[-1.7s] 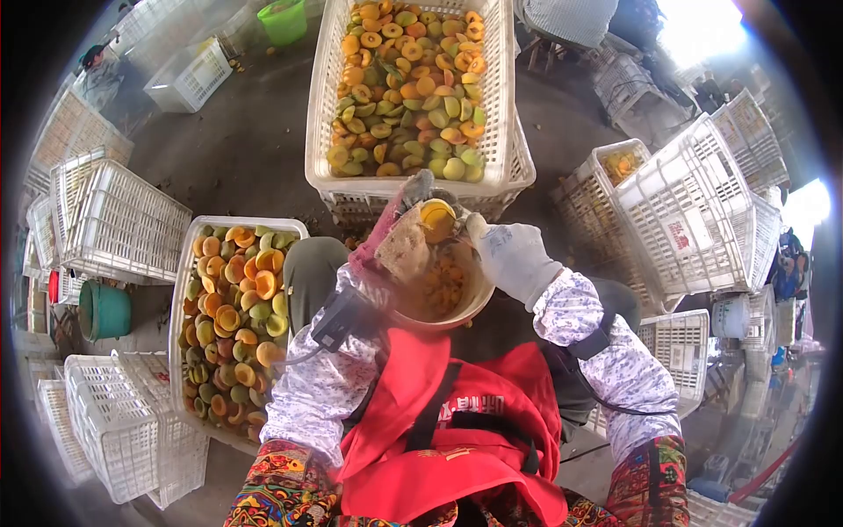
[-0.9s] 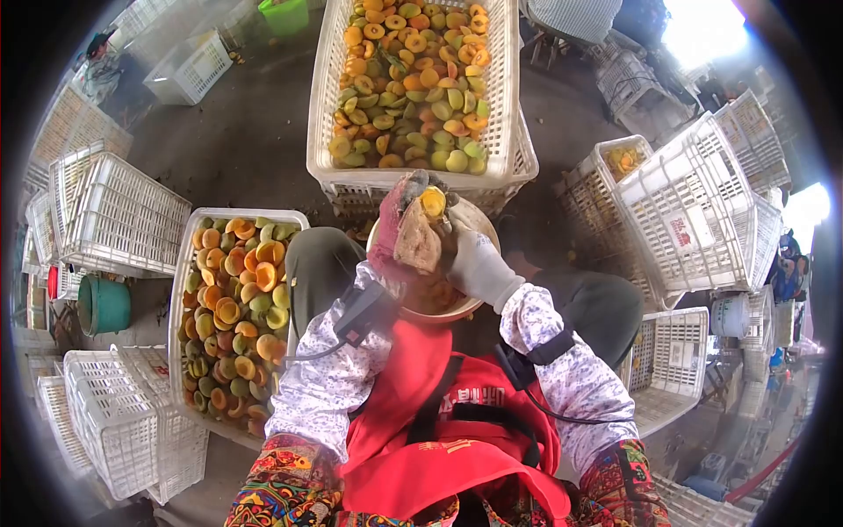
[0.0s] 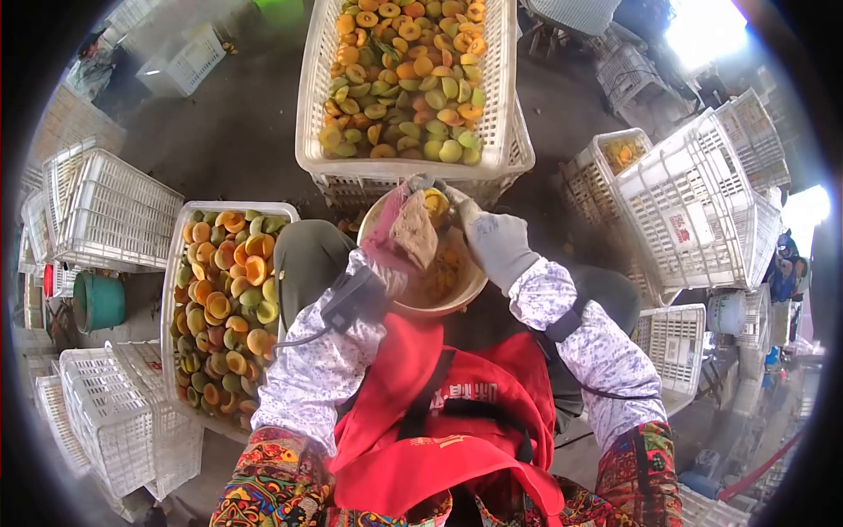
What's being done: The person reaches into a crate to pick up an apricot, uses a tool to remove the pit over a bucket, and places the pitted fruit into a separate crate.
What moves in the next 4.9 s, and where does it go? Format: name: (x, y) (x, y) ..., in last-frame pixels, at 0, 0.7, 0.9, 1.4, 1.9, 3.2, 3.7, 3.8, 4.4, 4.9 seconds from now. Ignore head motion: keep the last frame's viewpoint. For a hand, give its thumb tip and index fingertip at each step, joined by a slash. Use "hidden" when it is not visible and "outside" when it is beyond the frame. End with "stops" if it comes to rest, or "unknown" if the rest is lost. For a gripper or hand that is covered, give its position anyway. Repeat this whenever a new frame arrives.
metal loop pitting tool with wooden handle: (450, 199) (448, 230) (446, 228) (448, 234) (450, 246) (477, 254) (477, 264) (475, 263) (460, 261) (457, 276)
yellow apricot half: (433, 204) (435, 207) (432, 204) (430, 209) (456, 217) (249, 265) hidden hidden hidden hidden
left hand: (407, 186)/(426, 183) (405, 190)/(424, 187) (416, 183)/(435, 187) (448, 215)/(446, 192) (442, 204)/(447, 189) (227, 269)/(235, 247) (202, 290)/(205, 284) (212, 281)/(212, 275) (267, 264)/(262, 255) (260, 264)/(256, 252)
right hand: (475, 235)/(473, 226) (448, 257)/(453, 242) (440, 256)/(444, 243) (444, 270)/(451, 276) (436, 262)/(424, 254) (469, 272)/(479, 267) (472, 283)/(469, 273) (476, 275)/(475, 266) (461, 290)/(459, 270) (458, 301)/(469, 290)

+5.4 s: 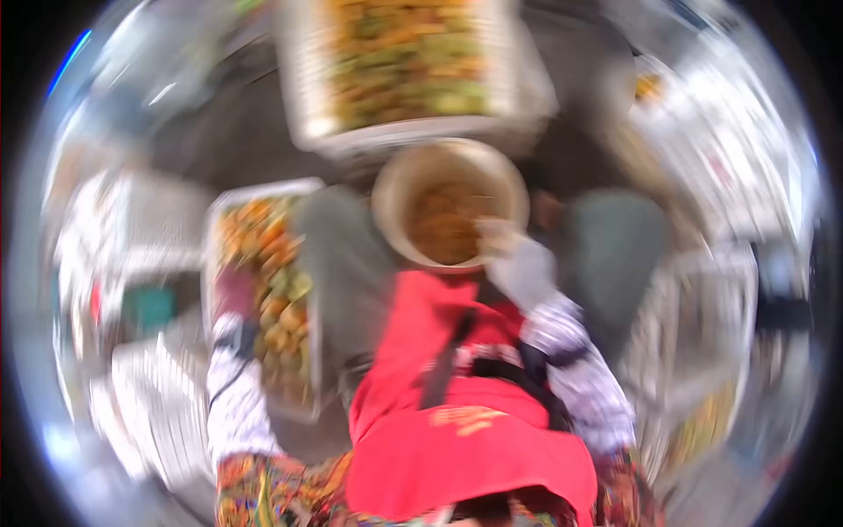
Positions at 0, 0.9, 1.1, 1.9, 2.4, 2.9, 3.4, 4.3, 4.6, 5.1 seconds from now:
metal loop pitting tool with wooden handle: (490, 232) (477, 221) (474, 219) (486, 217) (493, 216) (471, 151) (434, 137) (521, 96) (514, 102) (459, 103)
right hand: (489, 239)/(484, 224) (455, 232)/(462, 224) (466, 237)/(471, 230) unknown

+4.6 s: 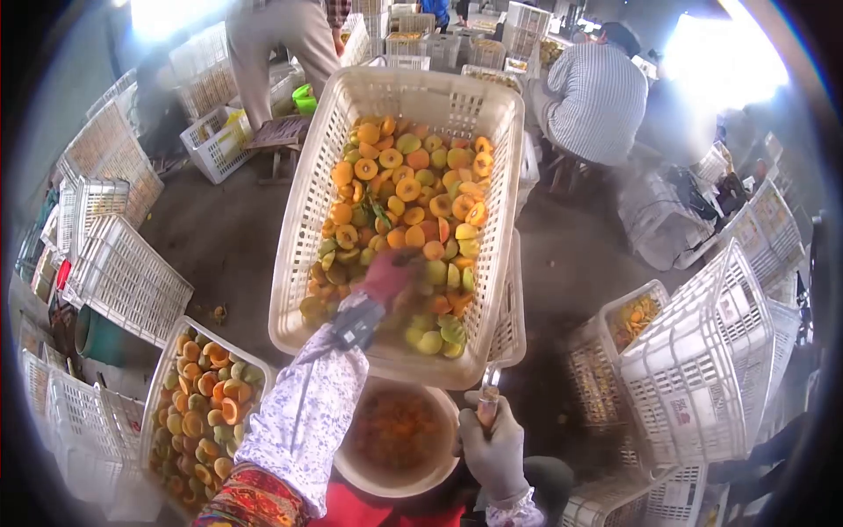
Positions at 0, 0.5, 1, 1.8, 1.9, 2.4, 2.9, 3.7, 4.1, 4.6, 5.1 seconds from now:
metal loop pitting tool with wooden handle: (489, 398) (431, 390) (379, 423) (374, 435) (373, 436) (374, 444) (396, 447) (433, 464) (441, 464) (445, 466) (459, 454)
yellow-green apricot half: hidden (379, 326) (347, 398) (364, 409) (364, 411) (362, 423) hidden hidden hidden hidden hidden
left hand: (419, 264)/(421, 251) (361, 333)/(370, 303) (358, 393)/(381, 378) (380, 417)/(381, 403) (376, 417)/(378, 404) (366, 409)/(382, 409) (376, 390)/(384, 386) (186, 504)/(188, 501) (199, 523)/(187, 510) (184, 515)/(178, 508) (368, 364)/(368, 346)
right hand: (467, 413)/(472, 402) (424, 401)/(438, 386) (384, 439)/(391, 412) (373, 453)/(377, 444) (372, 456)/(377, 446) (368, 467)/(376, 475) (394, 474)/(391, 468) (426, 475)/(436, 465) (438, 477)/(446, 465) (438, 477)/(447, 465) (449, 469)/(462, 456)

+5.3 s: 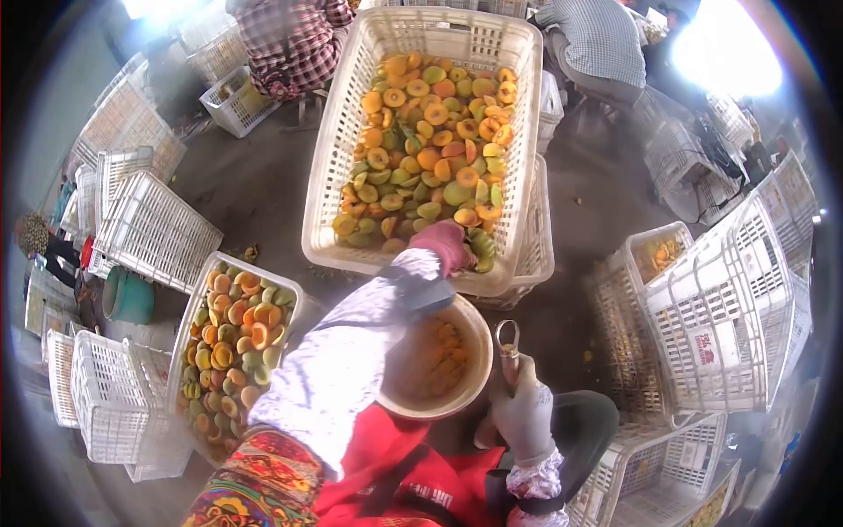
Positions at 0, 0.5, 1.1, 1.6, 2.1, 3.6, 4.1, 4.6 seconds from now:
metal loop pitting tool with wooden handle: (508, 357) (504, 336) (377, 395) (381, 376) (388, 380) (396, 382) (400, 373) (398, 373)
yellow-green apricot half: hidden (458, 280) (343, 355) (350, 366) (361, 363) (372, 360) stops
left hand: (471, 251)/(458, 241) (450, 290)/(464, 268) (342, 348)/(353, 335) (348, 352)/(367, 351) (357, 348)/(370, 350) (351, 342)/(382, 344) (355, 336)/(379, 337) (343, 335)/(371, 340)
right hand: (496, 374)/(510, 359) (482, 361)/(502, 341) (379, 411)/(386, 391) (394, 405)/(396, 381) (393, 411)/(402, 380) (393, 408)/(407, 386) (392, 400)/(403, 374) (405, 394)/(410, 377)

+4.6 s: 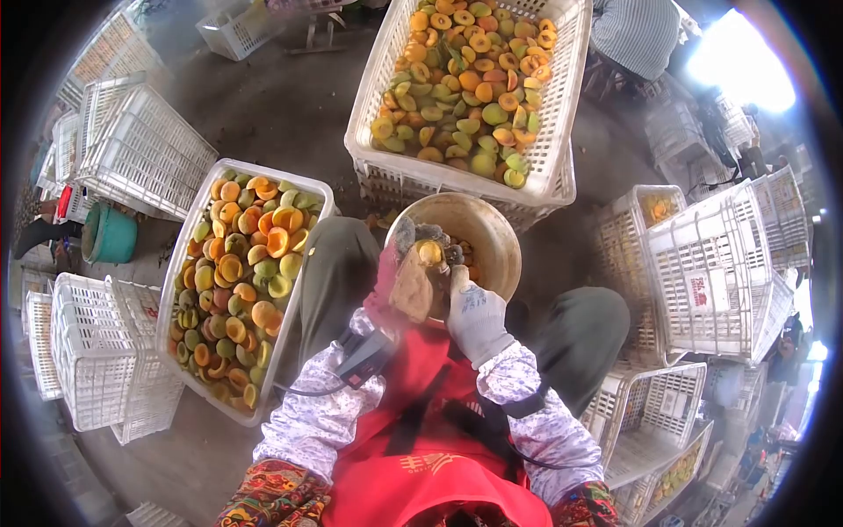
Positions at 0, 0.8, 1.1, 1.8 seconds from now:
metal loop pitting tool with wooden handle: (448, 271) (449, 285) (451, 285) (455, 302)
yellow-green apricot half: (428, 252) (434, 262) (444, 258) (443, 278)
left hand: (398, 227)/(426, 234) (425, 225)/(443, 244) (439, 228)/(453, 244) (446, 238)/(457, 267)
right hand: (456, 293)/(460, 276) (444, 313)/(451, 294) (441, 303)/(442, 295) (451, 329)/(453, 329)

